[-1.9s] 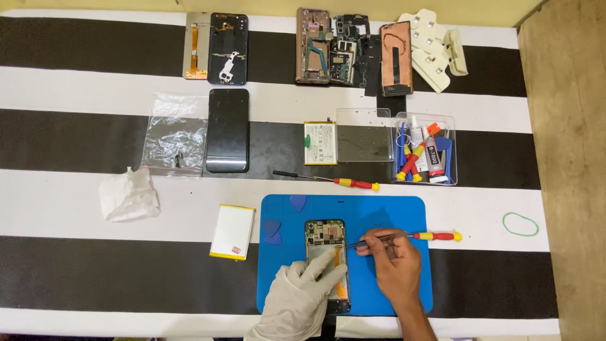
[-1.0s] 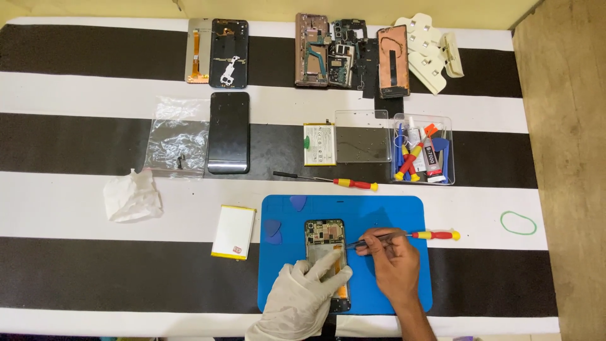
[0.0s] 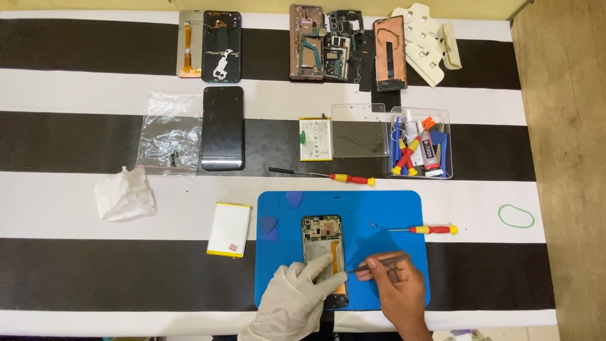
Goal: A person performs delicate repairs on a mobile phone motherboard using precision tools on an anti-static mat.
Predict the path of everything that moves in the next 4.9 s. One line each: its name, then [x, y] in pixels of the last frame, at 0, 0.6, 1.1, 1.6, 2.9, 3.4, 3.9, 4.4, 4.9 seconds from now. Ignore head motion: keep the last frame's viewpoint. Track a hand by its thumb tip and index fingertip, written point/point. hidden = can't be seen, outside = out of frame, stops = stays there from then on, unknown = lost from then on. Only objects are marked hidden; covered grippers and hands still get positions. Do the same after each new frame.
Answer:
metal tweezers: [379, 264] [378, 261] [376, 260] [376, 260] [378, 259] [376, 258] [376, 257] [375, 250] [373, 242]
left hand: [325, 293]/[343, 274] [329, 304]/[347, 280] [330, 306]/[346, 279] [335, 302]/[346, 278] [337, 299]/[342, 269] [335, 295]/[345, 271] [342, 295]/[332, 261] [340, 298]/[340, 267] [345, 288]/[329, 260]
right hand: [371, 260]/[368, 263] [371, 257]/[369, 258] [370, 257]/[368, 259] [370, 256]/[368, 258] [371, 254]/[367, 256] [370, 254]/[368, 256] [368, 254]/[366, 256] [367, 246]/[364, 248] [364, 240]/[364, 242]

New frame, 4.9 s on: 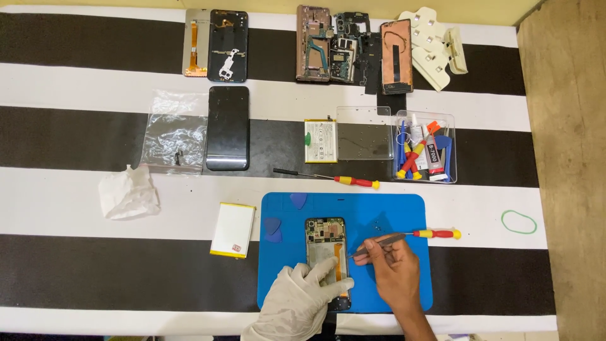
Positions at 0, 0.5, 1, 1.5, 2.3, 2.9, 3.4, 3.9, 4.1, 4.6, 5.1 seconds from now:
metal tweezers: [377, 245] [377, 238] [376, 233] [376, 230] [377, 231] [375, 268] [370, 272] [370, 270] [370, 268] [370, 258] [370, 246]
left hand: [347, 290]/[332, 262] [343, 299]/[344, 273] [344, 300]/[341, 269] [345, 299]/[339, 267] [332, 304]/[343, 281] [327, 299]/[325, 282] stops
right hand: [368, 243]/[368, 245] [368, 234]/[368, 237] [368, 228]/[367, 232] [367, 224]/[366, 229] [370, 224]/[368, 228] [366, 263]/[365, 266] [362, 268]/[361, 271] [361, 267]/[359, 270] [362, 264]/[360, 266] [362, 254]/[362, 259] [361, 242]/[361, 246]

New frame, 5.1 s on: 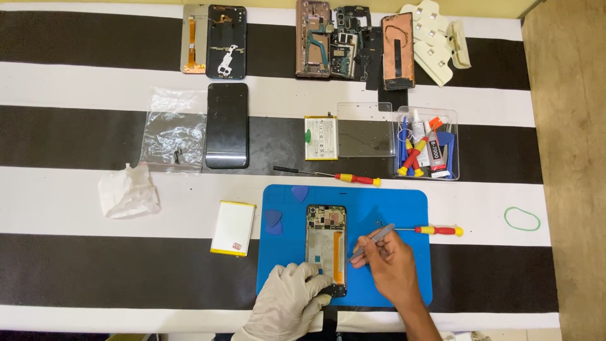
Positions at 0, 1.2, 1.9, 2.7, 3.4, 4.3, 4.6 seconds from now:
metal tweezers: [371, 242] [369, 217] [372, 214] [387, 215] [384, 236] stops
left hand: [328, 297]/[329, 280] [327, 296]/[328, 279] [324, 295]/[328, 278] [328, 293]/[328, 277] [331, 292]/[329, 272] [321, 280]/[329, 264] [319, 279]/[328, 261]
right hand: [362, 239]/[362, 242] [360, 211]/[362, 217] [365, 206]/[364, 214] [380, 209]/[379, 210] [380, 230]/[377, 230] [374, 229]/[374, 229] [373, 228]/[372, 227]

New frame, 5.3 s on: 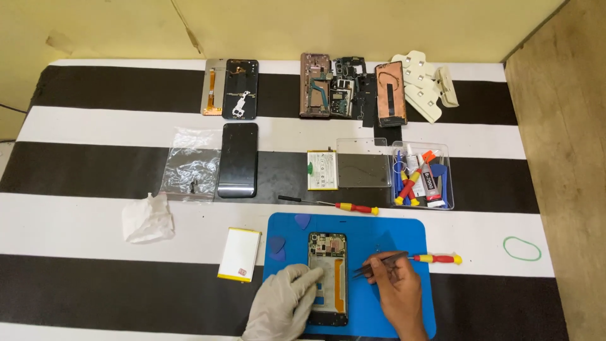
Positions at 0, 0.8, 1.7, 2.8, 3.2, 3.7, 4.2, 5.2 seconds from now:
left hand: [315, 286]/[320, 270] [318, 257]/[310, 269] [317, 273]/[308, 264] [314, 279]/[316, 264] stops

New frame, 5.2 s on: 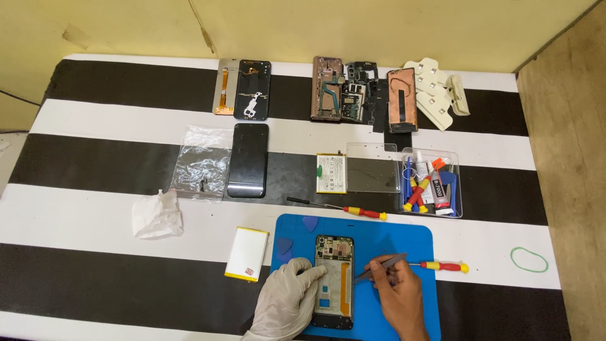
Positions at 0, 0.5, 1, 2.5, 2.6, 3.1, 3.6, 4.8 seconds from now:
metal tweezers: [380, 268] [368, 214] [377, 219] [390, 206] [390, 206] [384, 237] [374, 223] [398, 229]
opened phone with exposed motherboard and orange ribbon: [333, 281] [336, 272] [336, 272] [336, 272] [336, 272] [336, 272] [318, 253] [325, 256]
blue anti-static mat: [354, 278] [354, 278] [354, 278] [344, 257] stops
left hand: [320, 282]/[322, 268] [322, 215]/[330, 190] [313, 228]/[318, 212] [291, 196]/[286, 199] [291, 195]/[286, 200] [318, 213]/[323, 199] [313, 213]/[324, 204] [313, 225]/[322, 212]
right hand: [374, 262]/[372, 262] [356, 213]/[357, 213] [367, 223]/[363, 219] [387, 208]/[381, 205] [387, 206]/[381, 203] [392, 215]/[364, 226] [366, 224]/[363, 220] [393, 228]/[388, 223]

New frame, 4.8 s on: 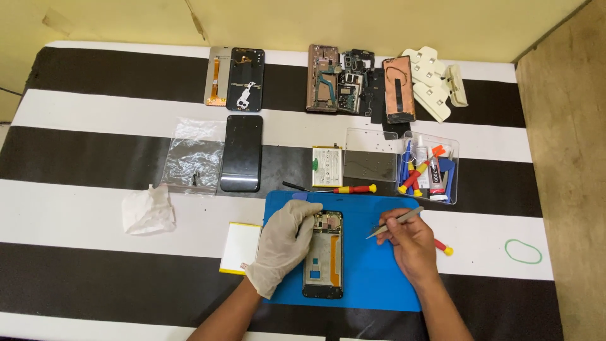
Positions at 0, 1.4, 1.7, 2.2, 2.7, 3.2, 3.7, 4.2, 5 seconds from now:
metal tweezers: [395, 223] [403, 194] [371, 210] [361, 203] [354, 206] [351, 207] stops
left hand: [310, 219]/[319, 206] [299, 212]/[313, 205] [300, 214]/[314, 205] [316, 218]/[321, 213] [316, 217]/[320, 214] [314, 216]/[318, 217] stops
right hand: [390, 221]/[386, 216] [393, 191]/[392, 191] [362, 210]/[361, 209] [355, 201]/[355, 199] [350, 202]/[349, 202] [344, 206]/[343, 205] stops

